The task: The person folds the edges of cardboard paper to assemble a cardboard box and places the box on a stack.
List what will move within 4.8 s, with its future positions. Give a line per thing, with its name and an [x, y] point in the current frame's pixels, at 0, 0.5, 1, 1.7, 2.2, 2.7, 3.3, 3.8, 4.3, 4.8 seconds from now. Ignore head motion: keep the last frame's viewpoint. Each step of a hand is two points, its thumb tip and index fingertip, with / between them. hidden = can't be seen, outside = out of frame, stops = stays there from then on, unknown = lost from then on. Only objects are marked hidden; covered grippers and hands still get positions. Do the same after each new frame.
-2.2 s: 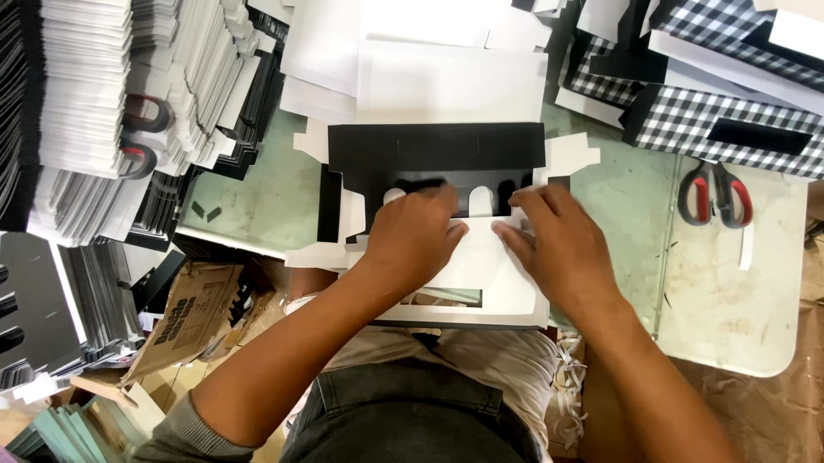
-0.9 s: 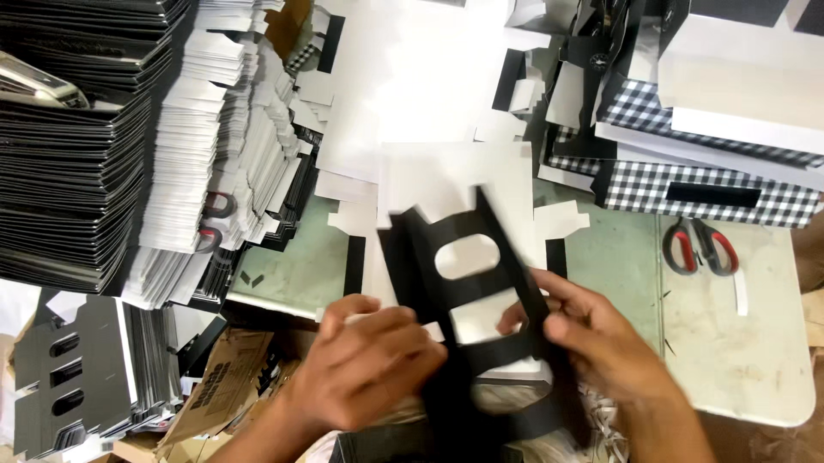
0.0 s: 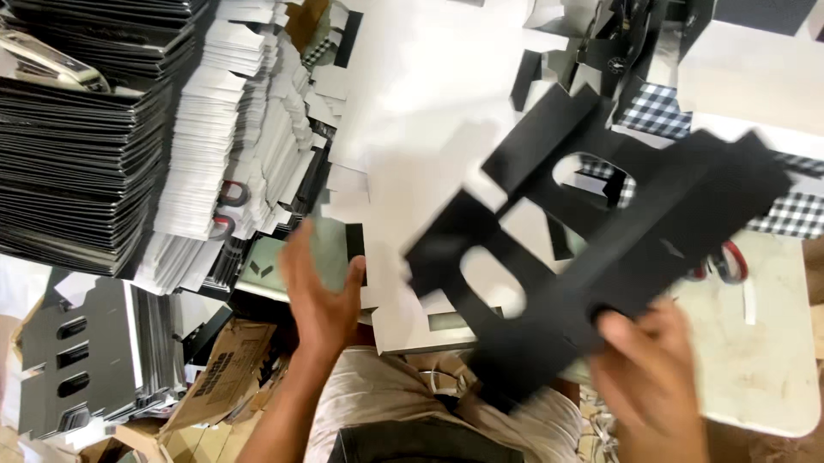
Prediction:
white cardboard box blank with window: [444, 225] [454, 239] stops
black cardboard insert with cutouts: [579, 244] [482, 221] [412, 182] [400, 190] [379, 201] [348, 197] [383, 208] [462, 161] [511, 180] [469, 233]
left hand: [356, 261]/[321, 233] [428, 333]/[428, 346] [429, 345]/[420, 337] [436, 354]/[428, 353] [433, 359]/[437, 345] [429, 354]/[420, 356] [447, 358]/[431, 375] [353, 321]/[349, 309] [413, 306]/[411, 310] [378, 322]/[360, 347]
right hand: [608, 324]/[605, 283] [523, 283]/[528, 249] [466, 350]/[494, 321] [467, 348]/[487, 329] [464, 348]/[476, 339] [478, 374]/[498, 340] [478, 377]/[507, 331] [772, 349]/[783, 344] [748, 411]/[745, 332] [589, 288]/[586, 259]

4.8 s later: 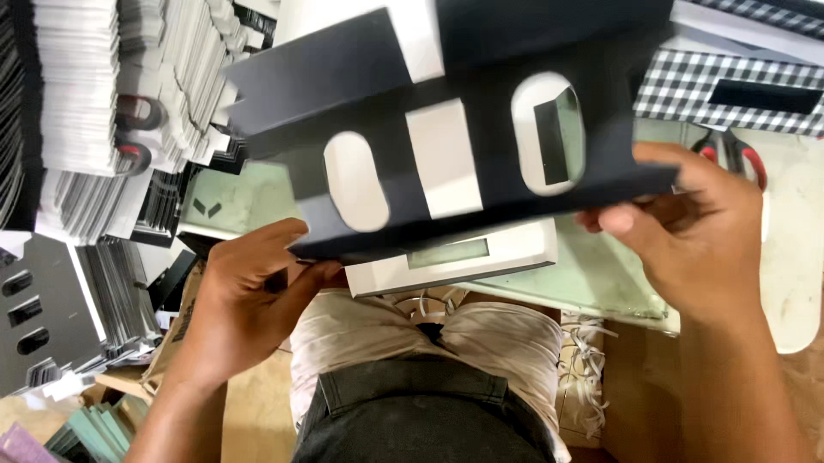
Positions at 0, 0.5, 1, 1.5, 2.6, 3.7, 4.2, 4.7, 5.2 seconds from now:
black cardboard insert with cutouts: [448, 148] [430, 140] [425, 151] [428, 162] stops
left hand: [339, 267]/[319, 298] [337, 229]/[329, 225] [344, 233]/[330, 207] [352, 233]/[335, 237] [356, 235]/[348, 229] [353, 235]/[345, 215] [355, 237]/[342, 219] [352, 233]/[339, 210] [352, 238]/[337, 214]
right hand: [600, 212]/[596, 175] [540, 200]/[534, 194] [531, 200]/[580, 200] [529, 204]/[535, 194] [534, 208]/[544, 194] [539, 210]/[534, 189] [537, 208]/[534, 186] [536, 210]/[537, 190] [537, 210]/[529, 173]

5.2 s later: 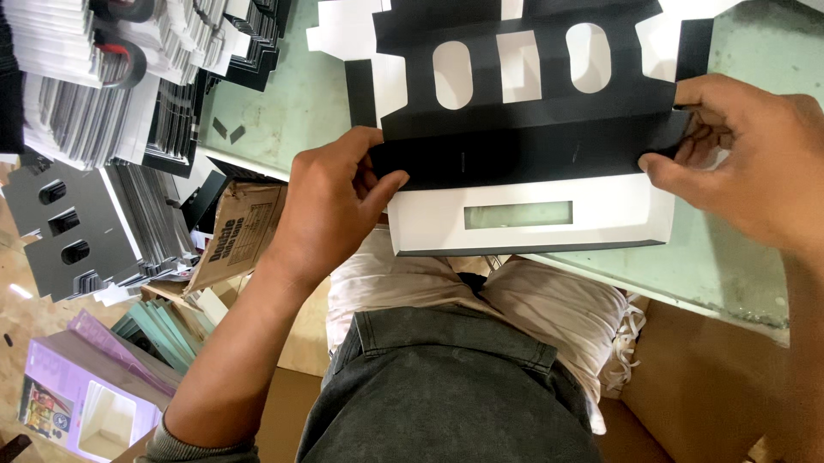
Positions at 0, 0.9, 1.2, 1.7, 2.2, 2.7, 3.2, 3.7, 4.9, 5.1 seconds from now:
white cardboard box blank with window: [520, 84] [517, 89] [518, 86] [516, 87] [512, 82] [533, 70] [514, 83] [676, 117] [678, 148] [684, 141]
black cardboard insert with cutouts: [520, 84] [517, 81] [517, 81] [513, 80] [511, 76] [526, 74] [504, 87] [557, 160] [599, 189] [581, 185]
left hand: [402, 180]/[386, 148] [479, 184]/[455, 147] [506, 186]/[465, 144] [495, 191]/[460, 152] [444, 183]/[419, 154] [605, 295]/[615, 233] [627, 185]/[695, 132] [738, 245]/[753, 237] [731, 251]/[796, 229] [768, 273]/outside
right hand: [650, 164]/[652, 110] [601, 186]/[598, 167] [517, 191]/[528, 194] [537, 191]/[571, 181] [664, 165]/[676, 170] [710, 188]/[758, 152] [720, 210]/[730, 200] [708, 246]/[768, 233] [719, 252]/[789, 214] [690, 245]/[728, 214]

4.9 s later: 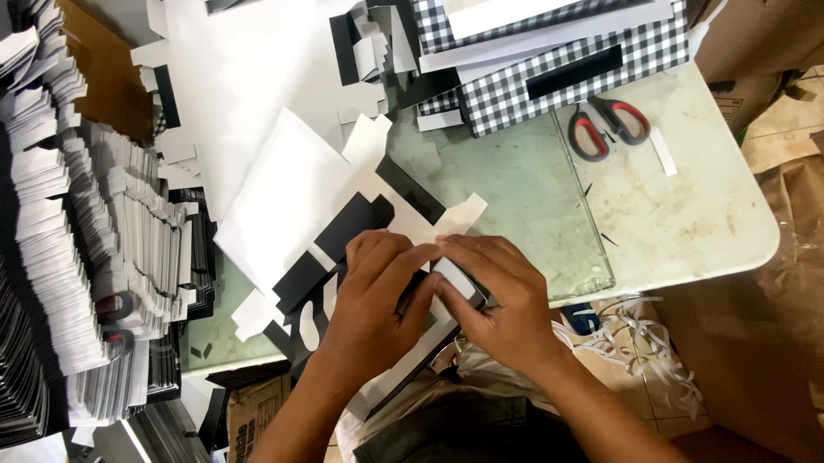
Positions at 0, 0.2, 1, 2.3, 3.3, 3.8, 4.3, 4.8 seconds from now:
white cardboard box blank with window: [345, 251] [347, 246] [345, 228] [354, 236] [327, 215] [338, 215] [320, 222] [319, 224]
black cardboard insert with cutouts: [335, 283] [326, 285] [353, 250] [362, 258] [285, 260] [304, 250] [286, 265] [284, 264]
left hand: [437, 272]/[444, 248] [441, 276]/[444, 247] [303, 340]/[280, 329] [309, 340]/[299, 325] [214, 274]/[165, 247] [371, 354]/[375, 345] [391, 350]/[394, 346] [400, 343]/[405, 343]
right hand: [434, 275]/[434, 244] [436, 277]/[431, 254] [445, 259]/[444, 242] [460, 263]/[459, 244] [394, 409]/[388, 336] [446, 325]/[413, 307] [424, 335]/[412, 330] [427, 343]/[422, 329]

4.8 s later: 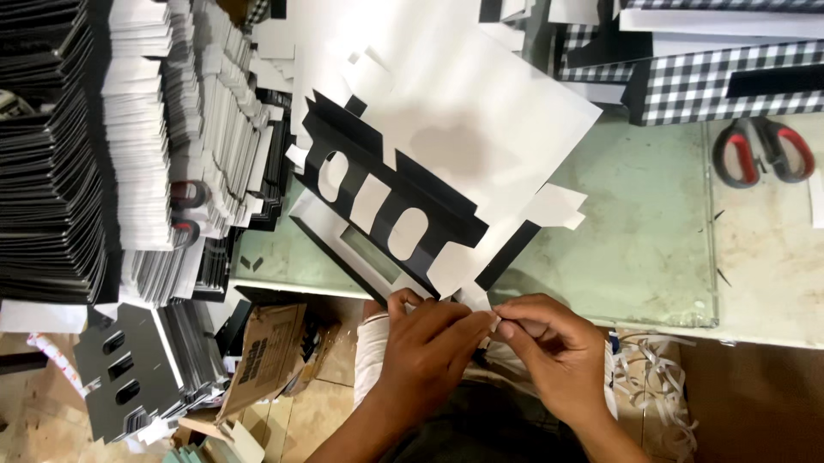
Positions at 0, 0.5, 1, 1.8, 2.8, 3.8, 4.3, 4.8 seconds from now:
white cardboard box blank with window: [425, 167] [426, 163] [431, 167] [431, 169] [433, 164] [439, 174] [438, 187] [451, 201]
black cardboard insert with cutouts: [376, 199] [376, 196] [385, 198] [385, 201] [390, 196] [378, 213] [393, 210] [387, 197]
left hand: [484, 319]/[489, 321] [482, 321]/[487, 323] [486, 324]/[486, 327] [476, 320]/[489, 328] [486, 324]/[485, 317] [397, 328]/[402, 332] [429, 355]/[419, 304] [457, 297]/[442, 274]
right hand: [501, 326]/[500, 310] [499, 323]/[498, 311] [496, 323]/[498, 315] [495, 323]/[500, 318] [499, 323]/[502, 294] [505, 328]/[501, 321] [505, 313]/[498, 312] [503, 334]/[490, 338]

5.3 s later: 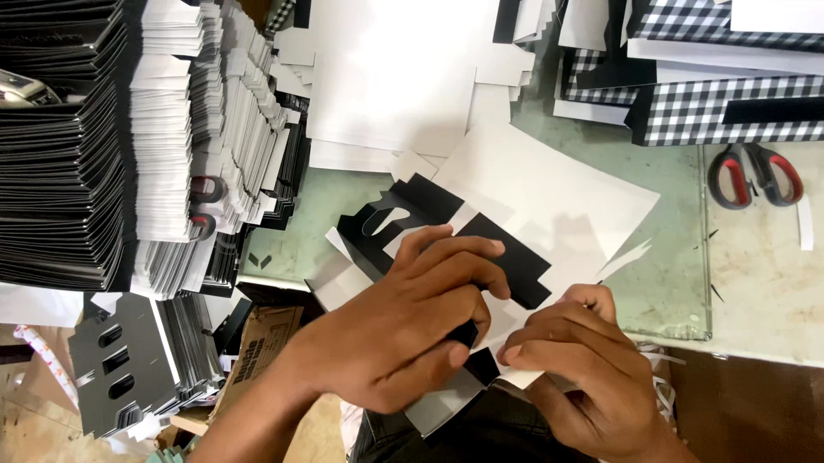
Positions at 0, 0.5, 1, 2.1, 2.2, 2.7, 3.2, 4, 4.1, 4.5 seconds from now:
white cardboard box blank with window: [483, 251] [483, 265] [488, 267] [488, 274] [488, 273] [508, 270] [506, 272] [501, 274] [507, 276] [493, 287]
black cardboard insert with cutouts: [431, 247] [429, 258] [434, 260] [435, 244] [437, 243] [445, 237] [440, 227] [438, 243] [431, 248] [391, 372]
left hand: [463, 347]/[477, 339] [480, 355]/[480, 358] [489, 362]/[491, 364] [520, 373]/[504, 371] [523, 373]/[509, 367] [494, 376]/[502, 345] [501, 345]/[488, 332] [490, 367]/[474, 362] [492, 394]/[489, 368] [58, 363]/[74, 328]
right hand: [523, 349]/[512, 354] [489, 382]/[495, 361] [498, 382]/[501, 364] [480, 406]/[533, 393] [477, 399]/[536, 395] [495, 377]/[496, 338] [506, 373]/[501, 326] [483, 383]/[495, 370] [469, 434]/[490, 355] outside

